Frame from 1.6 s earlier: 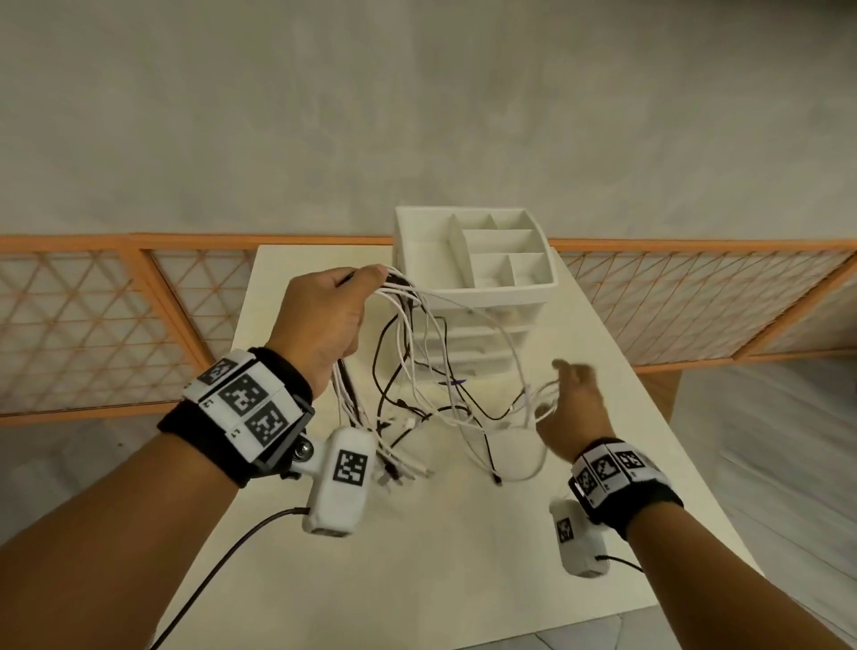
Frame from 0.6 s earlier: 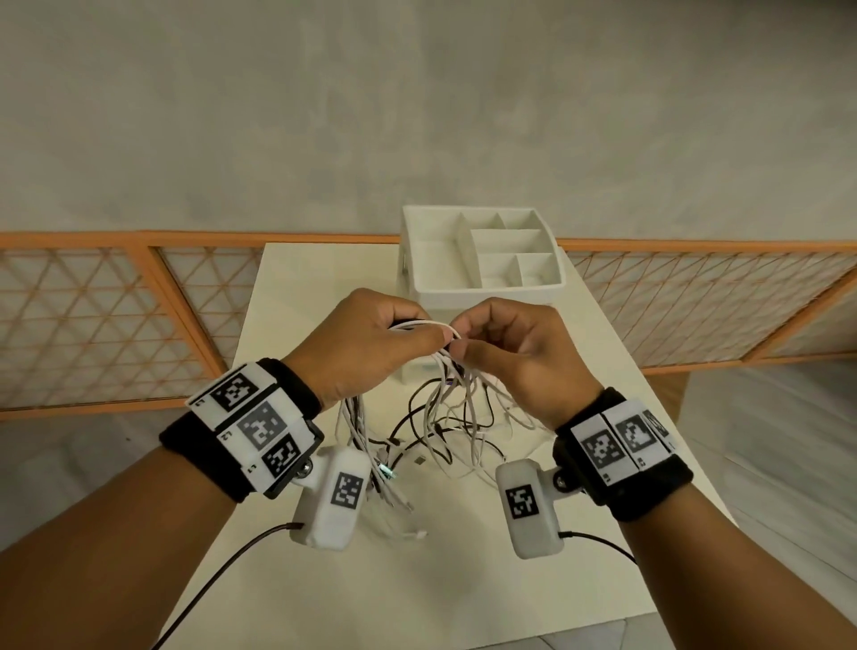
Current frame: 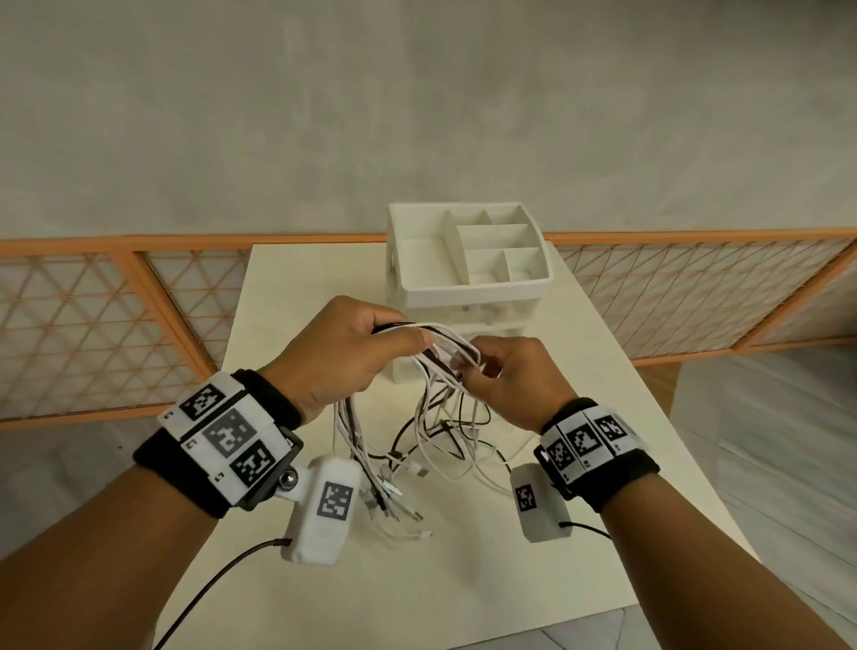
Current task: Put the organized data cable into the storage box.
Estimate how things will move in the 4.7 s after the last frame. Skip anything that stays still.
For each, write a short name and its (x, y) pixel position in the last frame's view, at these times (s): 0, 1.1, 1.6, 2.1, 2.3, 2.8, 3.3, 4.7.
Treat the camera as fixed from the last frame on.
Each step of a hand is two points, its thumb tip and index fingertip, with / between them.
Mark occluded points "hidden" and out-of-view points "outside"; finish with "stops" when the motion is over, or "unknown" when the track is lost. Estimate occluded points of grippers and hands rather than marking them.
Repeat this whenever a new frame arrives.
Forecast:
bundle of black and white data cables: (435, 355) (414, 340) (410, 336) (421, 303) (413, 303) (415, 284) (405, 324) (407, 292)
left hand: (426, 330)/(432, 349) (393, 295)/(371, 318) (378, 272)/(369, 309) (370, 231)/(370, 256) (354, 218)/(326, 241) (332, 190)/(326, 220) (361, 239)/(350, 264) (313, 223)/(330, 249)
right hand: (462, 366)/(459, 375) (574, 303)/(563, 323) (529, 362)/(530, 326) (450, 378)/(468, 398) (493, 406)/(499, 432) (553, 423)/(555, 430) (556, 407)/(560, 355) (530, 366)/(544, 391)

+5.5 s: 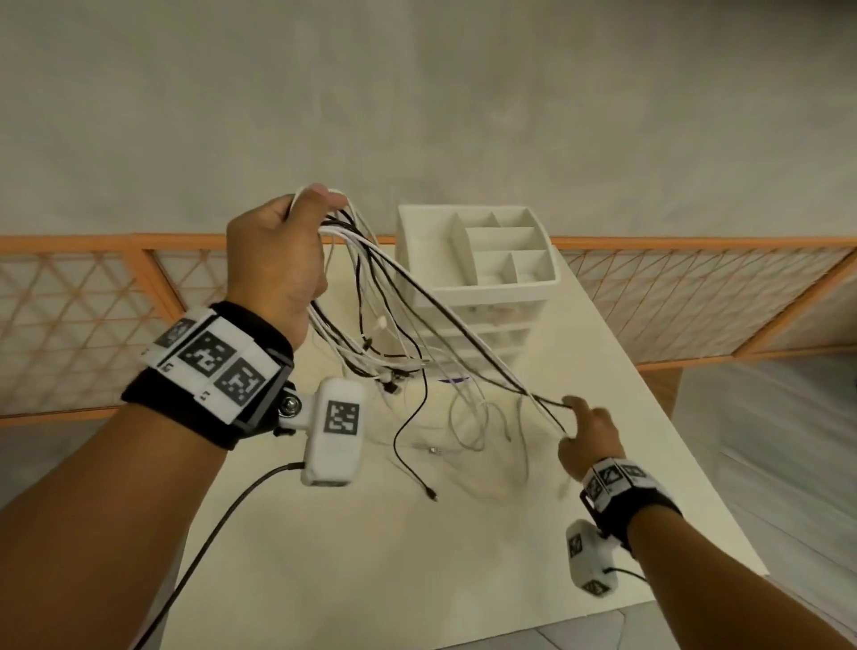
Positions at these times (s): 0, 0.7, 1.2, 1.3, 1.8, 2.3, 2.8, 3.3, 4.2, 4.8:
bundle of black and white data cables: (395, 281) (432, 299) (431, 326) (434, 326) (409, 278) (420, 266) (408, 275) (394, 304) (435, 288) (460, 355)
left hand: (322, 185)/(346, 200) (433, 228)/(414, 267) (436, 277)/(427, 322) (442, 275)/(435, 315) (351, 174)/(336, 199) (355, 148)/(342, 181) (357, 172)/(348, 200) (377, 207)/(388, 242) (401, 207)/(346, 251) (453, 311)/(412, 350)
right hand: (572, 443)/(565, 403) (438, 301)/(454, 282) (457, 320)/(455, 312) (457, 329)/(458, 320) (504, 423)/(509, 438) (519, 446)/(533, 449) (530, 448)/(569, 443) (545, 441)/(553, 406) (482, 375)/(492, 389) (473, 386)/(469, 308)

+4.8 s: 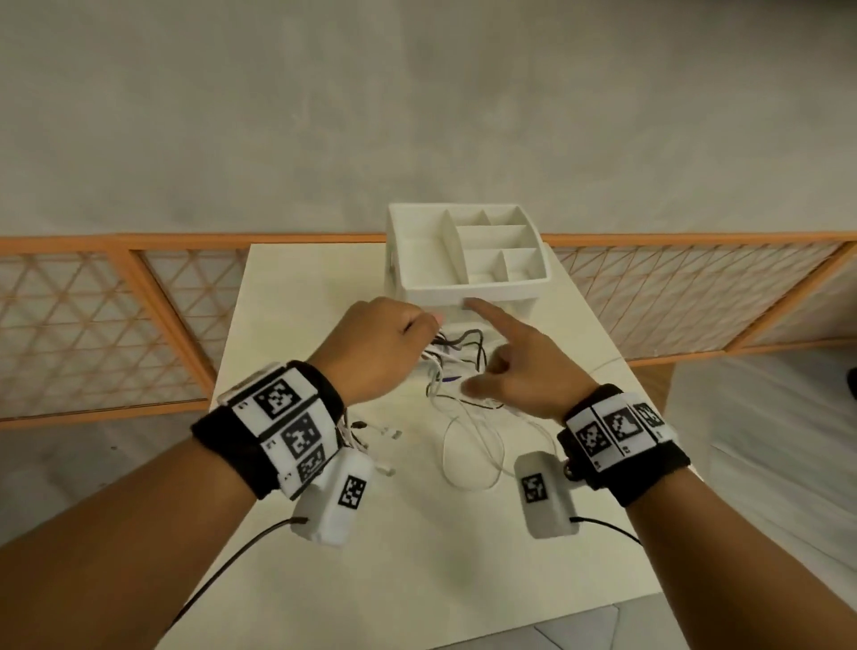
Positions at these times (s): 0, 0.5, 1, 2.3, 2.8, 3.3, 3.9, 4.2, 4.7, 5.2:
bundle of black and white data cables: (449, 355) (481, 330) (507, 270) (457, 448) (425, 458) (431, 428) (424, 433) (418, 430) (420, 428) (424, 422)
left hand: (441, 311)/(400, 351) (429, 309)/(411, 359) (411, 323)/(397, 379) (415, 455)/(402, 477) (410, 474)/(412, 468) (411, 392)/(421, 410) (403, 392)/(429, 413) (409, 387)/(437, 416) (400, 378)/(428, 398) (457, 404)/(450, 392)
right hand: (463, 386)/(459, 307) (545, 340)/(548, 349) (597, 177)/(610, 188) (473, 453)/(474, 448) (430, 467)/(421, 461) (435, 446)/(421, 405) (425, 438)/(429, 426) (420, 445)/(430, 443) (415, 455)/(426, 413) (417, 453)/(429, 418)

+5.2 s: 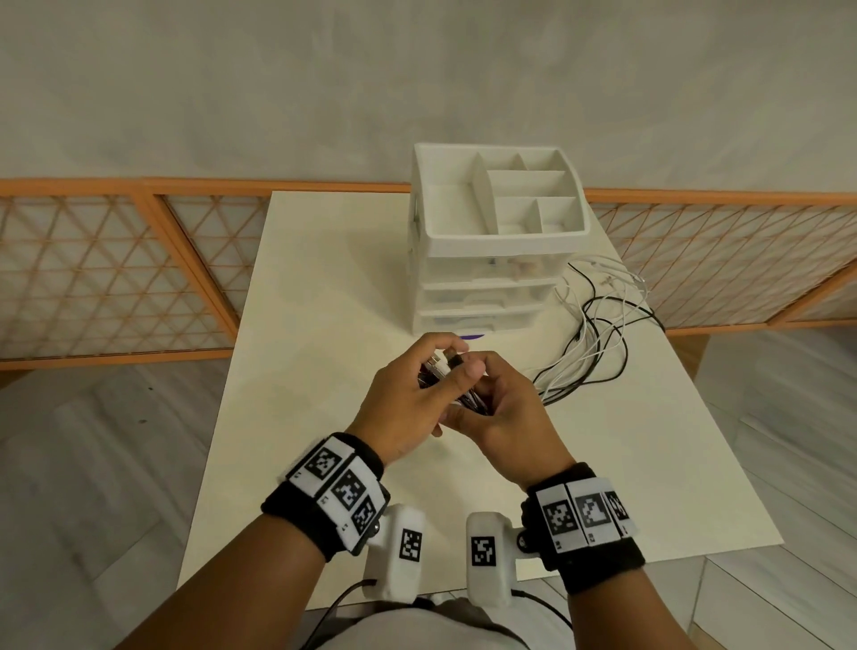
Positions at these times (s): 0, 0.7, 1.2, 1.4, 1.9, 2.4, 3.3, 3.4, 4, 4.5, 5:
bundle of black and white data cables: (445, 375) (452, 380) (470, 384) (491, 367) (464, 348) (460, 299) (428, 330) (416, 319) (421, 345) (406, 338) (421, 336)
left hand: (480, 358)/(473, 346) (453, 354)/(441, 364) (483, 319)/(479, 334) (486, 323)/(483, 375) (454, 302)/(435, 360) (518, 290)/(488, 316) (458, 348)/(453, 350) (463, 323)/(448, 336) (453, 324)/(450, 351) (426, 353)/(424, 364) (481, 293)/(458, 350)
right hand: (436, 406)/(450, 372) (428, 396)/(457, 409) (453, 386)/(454, 403) (455, 369)/(451, 357) (489, 350)/(472, 371) (489, 339)/(468, 335) (440, 324)/(433, 275) (415, 375)/(424, 285) (504, 374)/(517, 384) (462, 337)/(471, 345) (447, 340)/(434, 349)

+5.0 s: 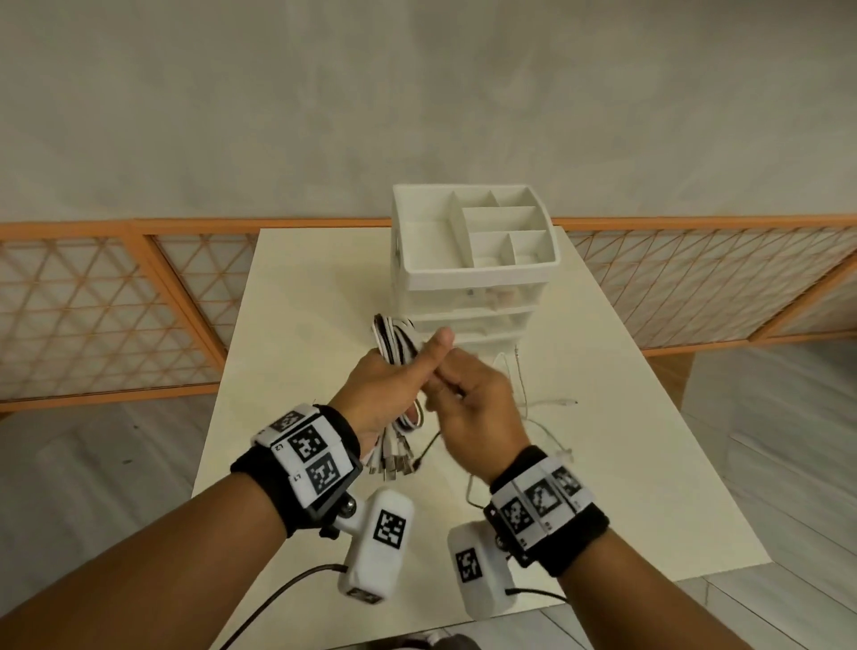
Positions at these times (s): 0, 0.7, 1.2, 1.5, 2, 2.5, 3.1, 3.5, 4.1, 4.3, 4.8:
bundle of black and white data cables: (398, 369) (375, 346) (387, 309) (359, 290) (343, 283) (366, 278) (331, 260) (373, 278) (399, 367) (421, 388) (381, 344)
left hand: (452, 327)/(436, 380) (407, 326)/(411, 335) (418, 298)/(431, 310) (395, 271)/(402, 274) (370, 268)/(383, 274) (392, 267)/(409, 267) (355, 249)/(370, 254) (400, 270)/(414, 275) (431, 351)/(421, 362) (460, 399)/(446, 392) (404, 344)/(402, 347)
right hand: (424, 372)/(411, 381) (405, 405)/(415, 363) (390, 424)/(423, 311) (396, 404)/(410, 392) (439, 386)/(434, 373) (423, 370)/(417, 365) (478, 439)/(478, 386) (361, 395)/(384, 377) (462, 399)/(472, 406) (455, 384)/(459, 392) (457, 332)/(452, 344)

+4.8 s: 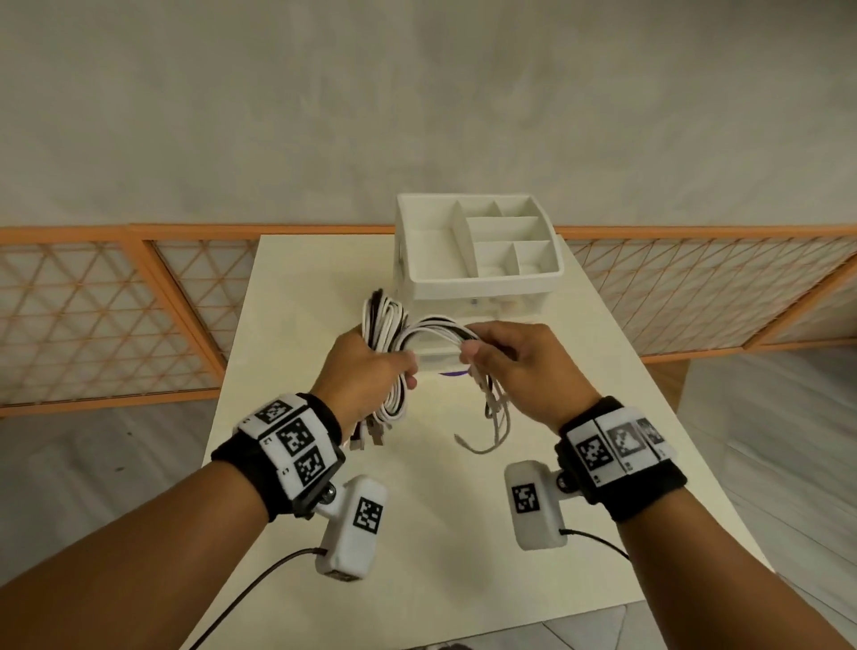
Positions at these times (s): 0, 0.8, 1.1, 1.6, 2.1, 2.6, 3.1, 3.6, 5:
bundle of black and white data cables: (388, 355) (382, 346) (381, 348) (413, 367) (427, 380) (412, 360) (422, 355) (422, 356) (407, 360)
left hand: (411, 355)/(409, 357) (427, 316)/(416, 346) (411, 327)/(419, 340) (445, 382)/(451, 382) (444, 405)/(447, 385) (432, 357)/(435, 350) (446, 369)/(443, 353) (445, 382)/(450, 365) (447, 350)/(439, 352)
right hand: (465, 343)/(460, 355) (411, 386)/(393, 346) (400, 409)/(399, 345) (450, 432)/(462, 447) (450, 387)/(453, 379) (440, 375)/(464, 409) (456, 340)/(458, 369) (448, 346)/(432, 363) (421, 373)/(449, 359)

